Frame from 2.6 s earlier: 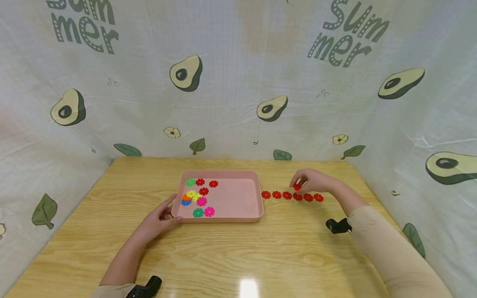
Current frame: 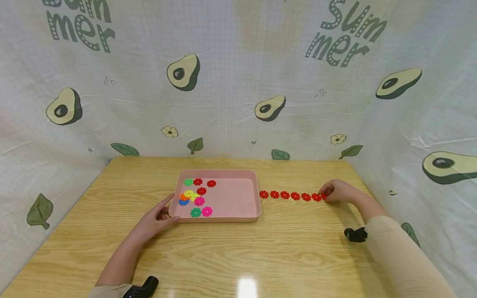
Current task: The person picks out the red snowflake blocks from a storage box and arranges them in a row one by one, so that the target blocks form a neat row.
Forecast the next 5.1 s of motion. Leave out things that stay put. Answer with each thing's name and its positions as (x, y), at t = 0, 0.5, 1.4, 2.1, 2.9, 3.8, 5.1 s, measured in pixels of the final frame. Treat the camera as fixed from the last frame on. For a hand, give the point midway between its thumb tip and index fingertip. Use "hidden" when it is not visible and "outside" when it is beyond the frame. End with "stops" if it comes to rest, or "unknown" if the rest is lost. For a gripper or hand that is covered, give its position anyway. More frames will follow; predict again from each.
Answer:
right hand: (326, 201) (322, 196) (278, 190) (246, 190) (220, 192) (203, 193) (199, 194)

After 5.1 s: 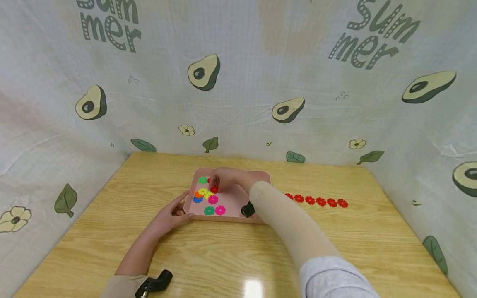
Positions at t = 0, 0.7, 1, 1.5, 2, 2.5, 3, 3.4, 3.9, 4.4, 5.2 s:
red snowflake block: (215, 190) (214, 191) (215, 192) (221, 190) (234, 190) (248, 192) (264, 195) (283, 195) (307, 196) (322, 200) (343, 204)
right hand: (213, 193) (213, 194) (214, 194) (219, 194) (233, 193) (247, 195) (265, 198) (285, 196) (309, 198) (325, 202) (347, 206)

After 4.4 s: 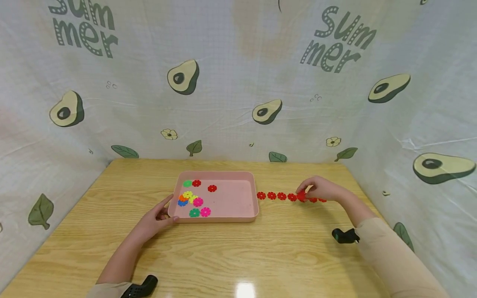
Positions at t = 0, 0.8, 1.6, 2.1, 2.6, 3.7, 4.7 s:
red snowflake block: (301, 195) (321, 199) (331, 199) stops
right hand: (304, 197) (324, 200) (335, 200) (335, 201) (334, 203) (313, 191) (260, 192)

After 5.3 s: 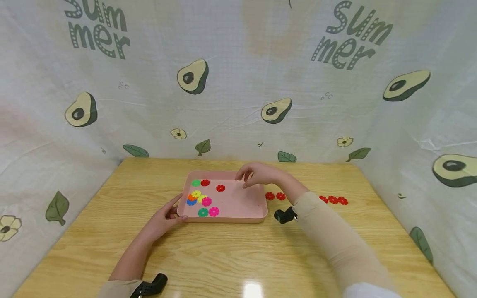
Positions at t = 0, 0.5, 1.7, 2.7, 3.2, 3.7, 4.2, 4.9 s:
red snowflake block: (221, 188) (221, 188) (220, 189) (226, 193) (233, 192) (250, 192) (266, 193) (290, 191)
right hand: (240, 186) (226, 187) (220, 194) (226, 199) (233, 198) (251, 198) (268, 198) (293, 195)

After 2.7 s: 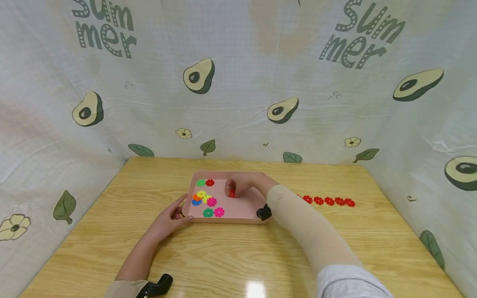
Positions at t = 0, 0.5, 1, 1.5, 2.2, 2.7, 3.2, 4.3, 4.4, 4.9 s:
red snowflake block: (232, 194) (239, 193) (256, 193) (272, 194) (298, 192) (316, 192) (335, 197) (363, 201) stops
right hand: (232, 199) (238, 199) (257, 199) (274, 199) (300, 196) (318, 196) (340, 199) (365, 204) stops

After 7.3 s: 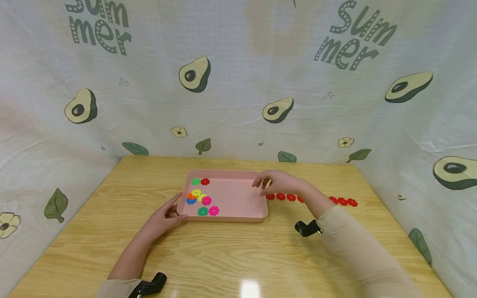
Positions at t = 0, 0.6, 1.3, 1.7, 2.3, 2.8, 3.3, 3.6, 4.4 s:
right hand: (258, 193) (234, 191) (216, 186) (211, 187) (207, 188) (206, 189) stops

